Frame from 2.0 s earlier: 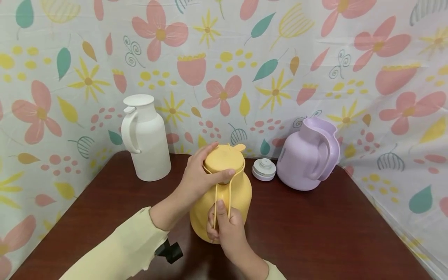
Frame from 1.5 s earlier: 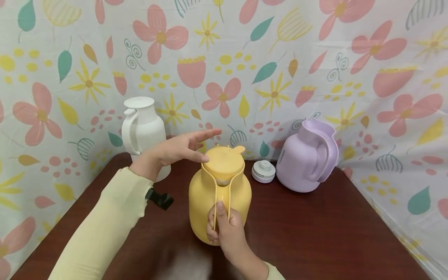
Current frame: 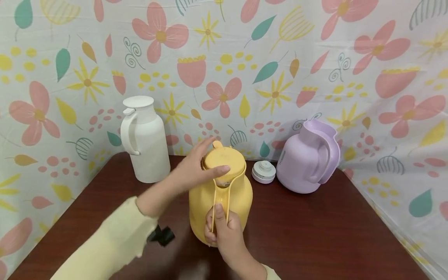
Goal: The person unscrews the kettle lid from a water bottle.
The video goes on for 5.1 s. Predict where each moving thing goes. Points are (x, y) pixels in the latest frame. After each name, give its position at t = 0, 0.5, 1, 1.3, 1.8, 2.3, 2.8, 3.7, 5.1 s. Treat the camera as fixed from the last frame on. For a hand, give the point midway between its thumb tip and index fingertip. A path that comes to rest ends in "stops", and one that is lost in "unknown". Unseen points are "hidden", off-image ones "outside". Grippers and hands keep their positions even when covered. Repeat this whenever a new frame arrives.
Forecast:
left hand: (230, 149) (231, 153) (230, 159) (227, 152) (221, 152) (229, 154) (227, 158) (232, 153) (225, 144)

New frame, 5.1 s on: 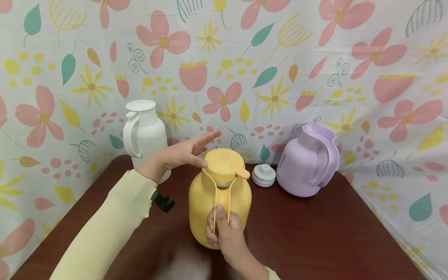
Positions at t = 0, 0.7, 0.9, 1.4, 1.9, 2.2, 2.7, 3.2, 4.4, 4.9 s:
left hand: (225, 146) (234, 159) (232, 157) (226, 153) (231, 156) (232, 157) (229, 159) (222, 154) (224, 161) (219, 147)

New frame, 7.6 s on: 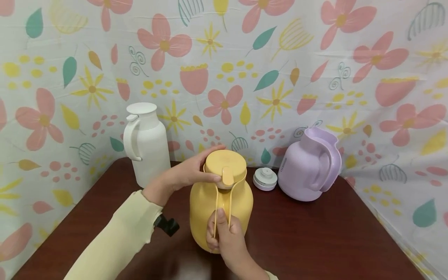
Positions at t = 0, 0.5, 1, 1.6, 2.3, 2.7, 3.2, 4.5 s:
yellow kettle lid with white underside: (225, 166) (226, 167) (224, 168) (225, 167) (225, 167) (225, 165) (226, 157) (195, 138)
left hand: (233, 160) (233, 162) (225, 160) (235, 163) (235, 162) (234, 162) (235, 151) (201, 127)

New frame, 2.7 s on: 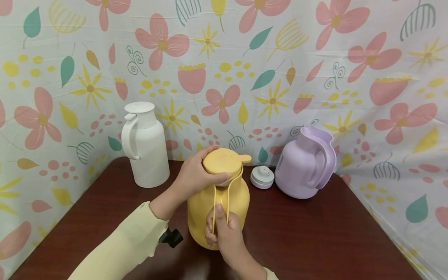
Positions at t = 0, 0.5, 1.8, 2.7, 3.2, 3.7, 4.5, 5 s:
yellow kettle lid with white underside: (223, 163) (223, 155) (193, 137) (156, 189) (161, 221) (161, 222) (167, 229) (166, 230)
left hand: (232, 160) (232, 149) (199, 126) (161, 177) (170, 208) (169, 213) (163, 220) (170, 229)

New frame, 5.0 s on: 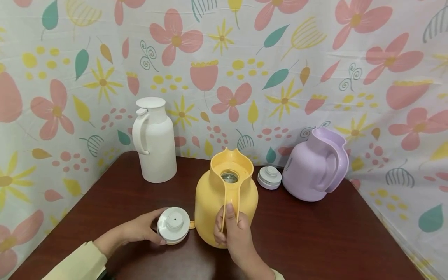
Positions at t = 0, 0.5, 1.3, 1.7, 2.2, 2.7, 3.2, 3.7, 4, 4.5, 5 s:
yellow kettle: (227, 202) (228, 201) (228, 199) (227, 195) (227, 186) (228, 173) (229, 161) (228, 155) stops
yellow kettle lid with white underside: (174, 226) (175, 224) (178, 218) (180, 212) (184, 199) (188, 185) (192, 174) (193, 168) stops
left hand: (177, 225) (177, 226) (179, 222) (180, 216) (187, 205) (193, 192) (198, 182) (199, 174) (198, 171) stops
right hand: (231, 216) (232, 220) (228, 215) (227, 211) (227, 198) (230, 178) (231, 162) (233, 153) stops

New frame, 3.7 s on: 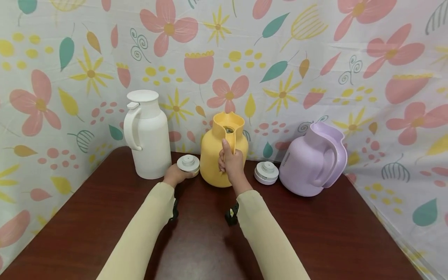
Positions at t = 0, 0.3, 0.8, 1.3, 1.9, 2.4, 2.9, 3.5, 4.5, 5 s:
white kettle: (148, 135) (148, 135) (148, 135) (148, 135) (148, 135) (148, 135) (148, 135) (148, 135) (148, 141) (149, 151)
left hand: (195, 171) (194, 168) (195, 166) (195, 167) (183, 183) (109, 112) (102, 92) (129, 111) (135, 123) (134, 136)
right hand: (230, 150) (230, 147) (229, 146) (230, 148) (234, 146) (234, 117) (196, 108) (171, 119) (168, 132) (171, 144)

